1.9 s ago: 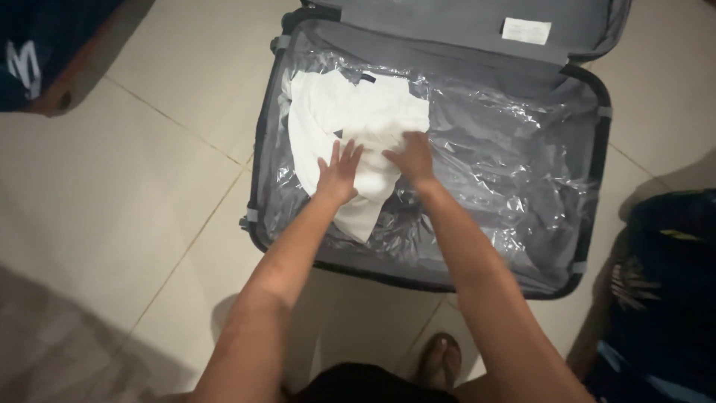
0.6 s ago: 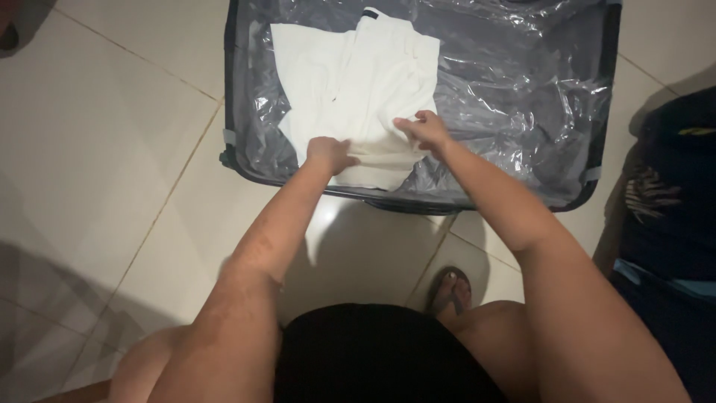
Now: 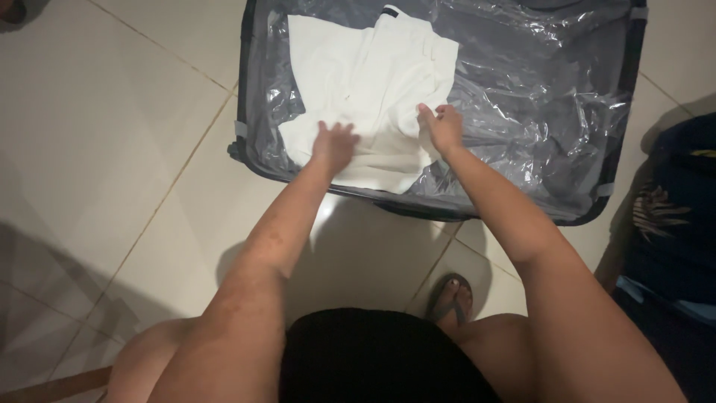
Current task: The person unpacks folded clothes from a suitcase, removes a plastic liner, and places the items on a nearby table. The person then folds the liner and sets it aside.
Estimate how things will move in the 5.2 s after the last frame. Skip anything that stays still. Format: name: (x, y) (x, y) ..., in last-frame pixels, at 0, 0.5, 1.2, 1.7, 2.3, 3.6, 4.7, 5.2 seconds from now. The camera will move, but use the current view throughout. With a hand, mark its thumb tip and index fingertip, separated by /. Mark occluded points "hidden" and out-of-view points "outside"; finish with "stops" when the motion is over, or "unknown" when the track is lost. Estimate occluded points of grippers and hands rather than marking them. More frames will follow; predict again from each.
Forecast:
white garment: (373, 95) (379, 104) (382, 114) (393, 156) (438, 147) (429, 146) (451, 162) (465, 165)
left hand: (353, 148)/(363, 134) (354, 125)/(360, 101) (362, 124)/(355, 106) (427, 146)/(429, 127) (410, 125)/(412, 94) (413, 122)/(403, 115) (408, 181)/(409, 155) (413, 187)/(419, 176)
right hand: (420, 107)/(439, 110) (436, 95)/(443, 104) (437, 115)/(434, 107) (435, 145)/(412, 95) (547, 122)/(538, 105) (514, 147)/(513, 112) (557, 106)/(558, 102) (563, 137)/(556, 124)

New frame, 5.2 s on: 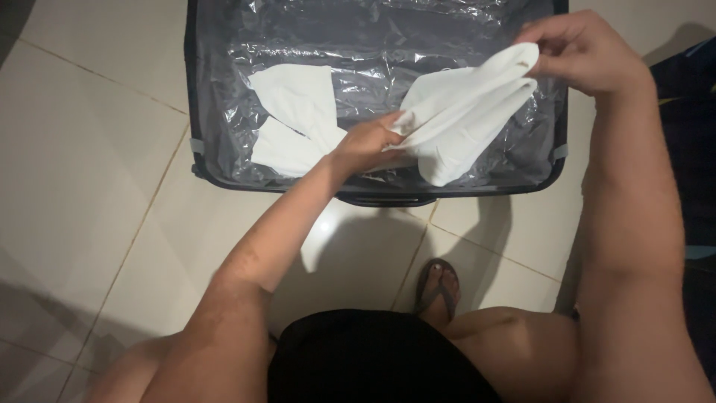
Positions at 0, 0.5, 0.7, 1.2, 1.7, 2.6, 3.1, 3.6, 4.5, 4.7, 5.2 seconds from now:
white garment: (442, 118) (435, 128) (429, 71) (376, 75) (369, 112) (371, 99) (376, 89) (397, 75) (385, 46) (391, 32) (398, 7)
left hand: (398, 152)/(402, 140) (329, 135)/(317, 119) (306, 53)/(288, 27) (265, 110)/(275, 108) (286, 159)/(281, 155) (373, 131)/(377, 123) (400, 142)/(400, 124) (410, 111)/(421, 108) outside outside outside
right hand: (525, 66)/(517, 56) (554, 61)/(550, 53) (573, 17)/(571, 23) (451, 118)/(449, 99) (429, 156)/(423, 145) (477, 98)/(490, 105) (504, 63)/(489, 51) outside (441, 5)/outside outside outside

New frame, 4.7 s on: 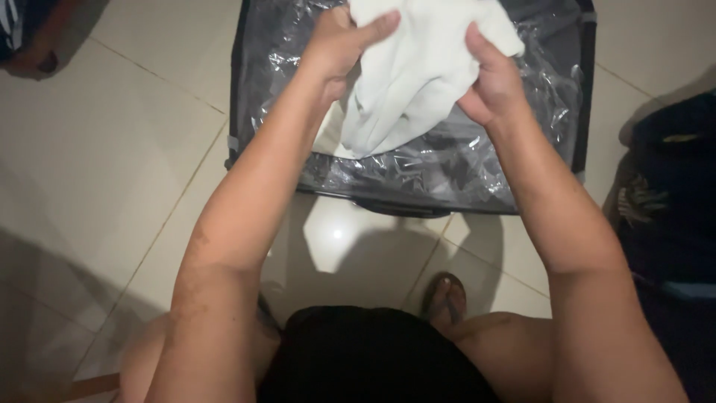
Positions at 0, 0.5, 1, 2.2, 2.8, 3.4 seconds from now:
white garment: (412, 73) (420, 51) outside hidden hidden hidden
left hand: (394, 14)/(397, 8) (406, 24)/outside outside unknown
right hand: (473, 25)/(443, 8) outside outside unknown

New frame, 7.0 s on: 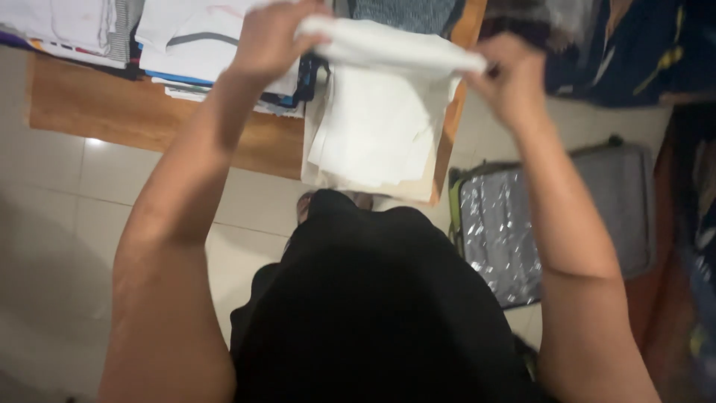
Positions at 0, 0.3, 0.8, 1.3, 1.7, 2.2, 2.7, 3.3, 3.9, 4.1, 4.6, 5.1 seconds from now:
white garment: (380, 95) (386, 104) (381, 116) (364, 127) (364, 141) (371, 131) (464, 78) (415, 132) (392, 142) (388, 142) (393, 134) (405, 132)
right hand: (465, 73)/(469, 54) (411, 166)/(411, 149) (404, 176)/(405, 157) (411, 96)/(421, 72) (405, 116)/(409, 96) (416, 108)/(422, 89) (507, 99)/(518, 81) (458, 181)/(453, 167) (432, 150)/(439, 139) (430, 152)/(440, 139) (442, 148)/(445, 142) (442, 194)/(443, 202)

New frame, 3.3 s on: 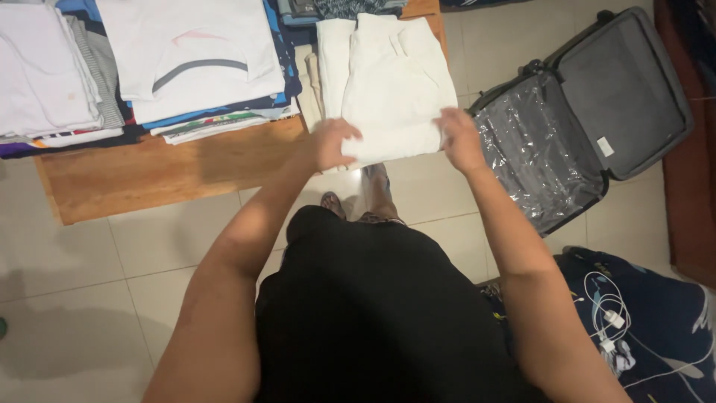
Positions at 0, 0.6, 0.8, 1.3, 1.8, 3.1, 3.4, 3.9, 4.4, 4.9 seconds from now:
white garment: (388, 92) (368, 108) (364, 110) (366, 101) (378, 95) (380, 98) (377, 101) (387, 104) stops
left hand: (351, 157)/(357, 136) (347, 109)/(331, 96) (347, 102)/(329, 89) (335, 85)/(317, 63) (345, 112)/(324, 69) (341, 95)/(329, 64) (343, 73)/(334, 61) (363, 96)/(380, 56) (358, 144)/(387, 107) (427, 170)/(450, 148)
right hand: (447, 132)/(437, 119) (411, 107)/(415, 92) (409, 110)/(416, 93) (420, 102)/(422, 93) (434, 150)/(438, 157) (370, 146)/(382, 152) (360, 148)/(384, 148) (373, 151)/(402, 165) (362, 147)/(405, 127) (429, 194)/(464, 193)

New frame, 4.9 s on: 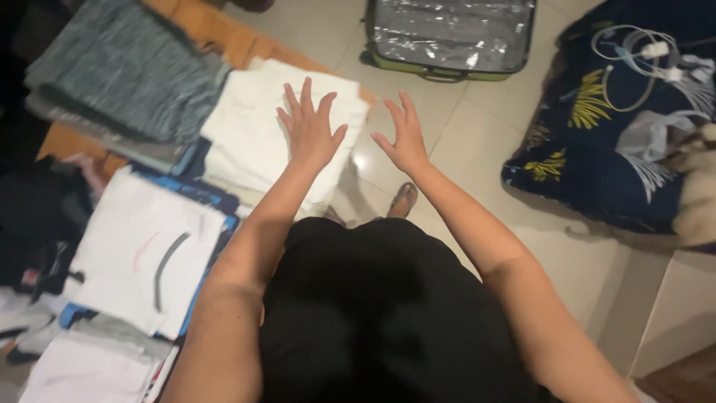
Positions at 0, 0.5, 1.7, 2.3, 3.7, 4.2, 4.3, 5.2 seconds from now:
clear plastic liner: (451, 28) (451, 28) (451, 28) (451, 28) (463, 18) (456, 25) (457, 25) outside
left hand: (344, 130)/(332, 96) (421, 79)/(418, 43) outside (458, 14)/outside (465, 42)/(451, 22) (461, 48)/(448, 26) (461, 49)/(448, 26) outside
right hand: (373, 136)/(387, 99) (478, 84)/(500, 54) outside outside outside outside outside outside

